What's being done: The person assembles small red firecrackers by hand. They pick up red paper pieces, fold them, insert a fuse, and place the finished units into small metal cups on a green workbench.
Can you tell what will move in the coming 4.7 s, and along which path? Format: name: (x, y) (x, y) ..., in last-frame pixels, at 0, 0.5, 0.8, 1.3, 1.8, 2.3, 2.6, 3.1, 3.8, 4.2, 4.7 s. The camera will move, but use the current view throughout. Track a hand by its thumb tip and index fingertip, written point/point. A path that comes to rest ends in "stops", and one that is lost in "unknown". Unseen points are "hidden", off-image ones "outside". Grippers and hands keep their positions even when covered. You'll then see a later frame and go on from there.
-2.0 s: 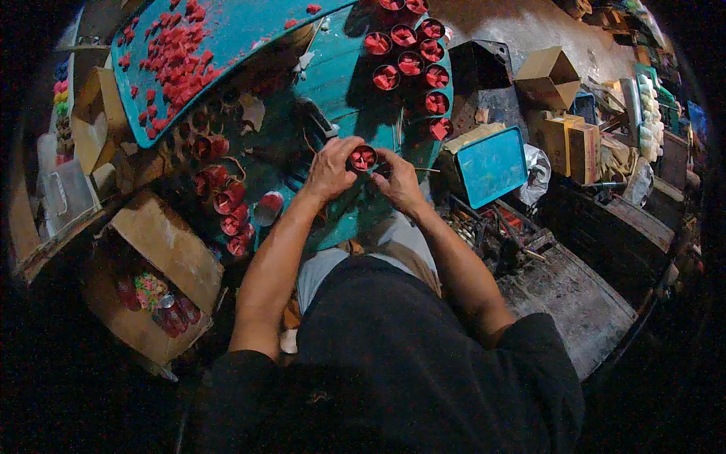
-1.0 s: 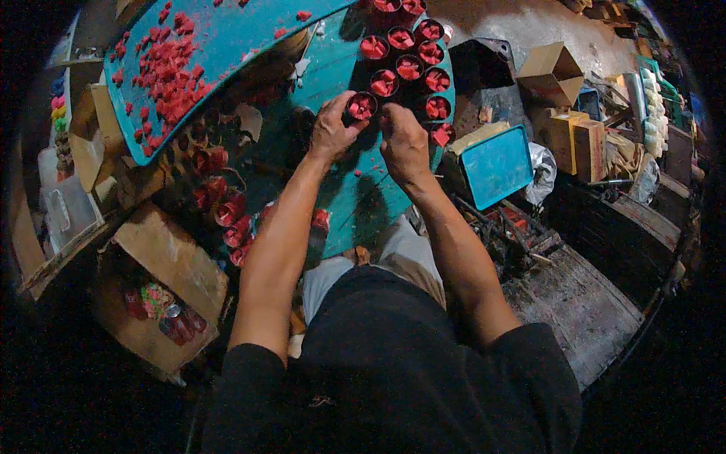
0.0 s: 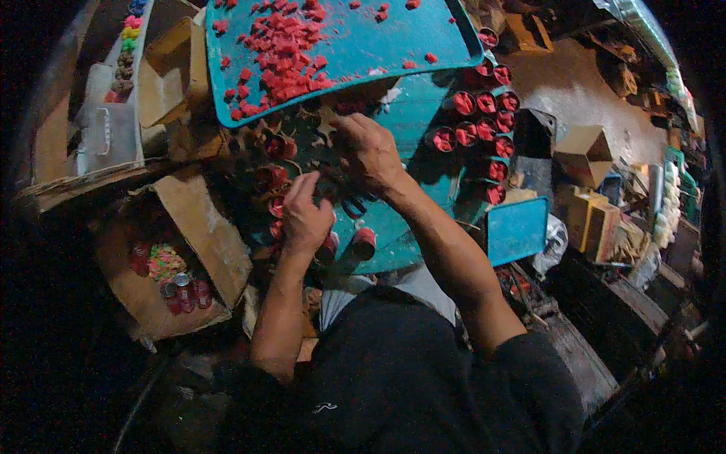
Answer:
empty red can with silver base: (364, 243) (364, 242) (376, 238) (379, 239) (383, 240) (380, 236) (389, 245) (393, 253) (408, 261) (411, 265) (399, 264)
thin pale wick: hidden hidden hidden (442, 180) (451, 174) (424, 252) (426, 263) (425, 262) (436, 270) hidden hidden
left hand: (323, 188)/(316, 169) (369, 267)/(366, 240) (375, 252)/(367, 236) (379, 254)/(377, 227) (391, 253)/(380, 223) (388, 248)/(381, 221) (394, 251)/(396, 232) (395, 259)/(403, 242) (402, 277)/(420, 253) (408, 280)/(422, 255) (394, 279)/(404, 251)
right hand: (337, 146)/(337, 125) (407, 250)/(403, 240) (431, 211)/(437, 209) (438, 196)/(444, 201) (431, 186)/(435, 187) (451, 268)/(446, 258) (444, 277)/(440, 262) (443, 278)/(441, 268) (449, 274)/(448, 262) (441, 277)/(440, 271) (429, 265)/(426, 256)

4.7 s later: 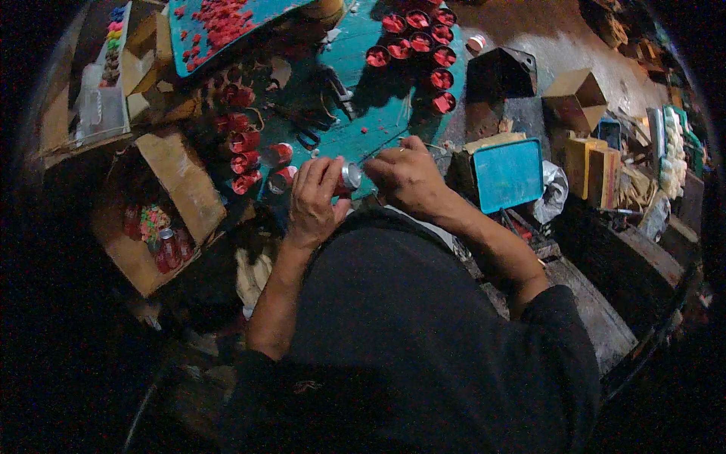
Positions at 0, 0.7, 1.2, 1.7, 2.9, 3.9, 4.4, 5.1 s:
empty red can with silver base: (344, 178) (281, 201) (263, 173) (292, 162) (261, 167) (299, 171) (310, 169) (315, 171)
dark-handled scissors: (298, 126) (322, 132) (320, 131) (309, 146) (320, 139) (303, 139) stops
left hand: (340, 194)/(339, 157) (301, 205)/(273, 182) (283, 179)/(252, 151) (309, 167)/(283, 140) (267, 176)/(260, 158) (317, 182)/(292, 148) (322, 177)/(304, 147) (334, 179)/(311, 148)
right hand: (375, 177)/(370, 167) (321, 118)/(315, 107) (353, 145)/(332, 125) (370, 168)/(367, 162) (326, 158)/(333, 172) (357, 169)/(346, 154) (350, 183)/(339, 161) (352, 174)/(341, 159)

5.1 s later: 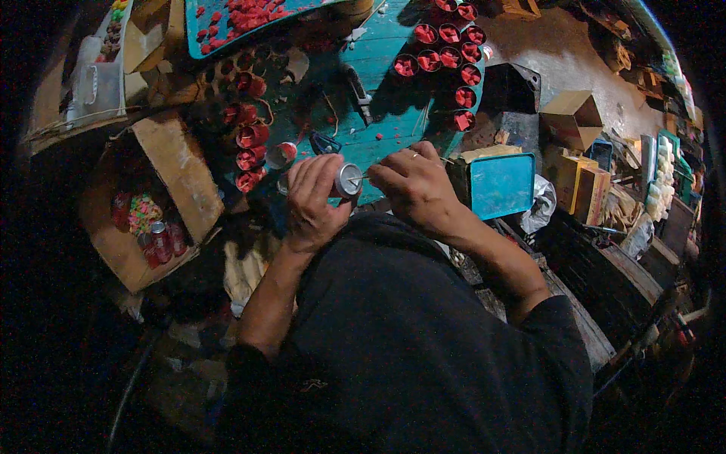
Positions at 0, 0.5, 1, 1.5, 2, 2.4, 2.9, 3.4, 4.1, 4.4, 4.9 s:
empty red can with silver base: (341, 180) (344, 185) (348, 189) (356, 187) (370, 171) (391, 147) (398, 127) (395, 116) stops
thin pale wick: (361, 179) (362, 180) (363, 180) (366, 179) (378, 147) (384, 131) (388, 129) hidden hidden hidden hidden
left hand: (357, 189)/(339, 156) (352, 193)/(346, 160) (356, 199)/(347, 159) (361, 198)/(355, 154) (382, 179)/(374, 156) (383, 126)/(383, 133) (382, 125)/(383, 126) (376, 155)/(369, 145) (264, 24)/(235, 15) (264, 20)/(240, 5) (265, 2)/outside
right hand: (381, 188)/(371, 172) (373, 187)/(363, 177) (376, 188)/(369, 174) (370, 182)/(372, 175) (385, 180)/(386, 162) (384, 166)/(399, 144) (394, 143)/(410, 112) (407, 135)/(436, 108) outside outside (274, 7)/outside

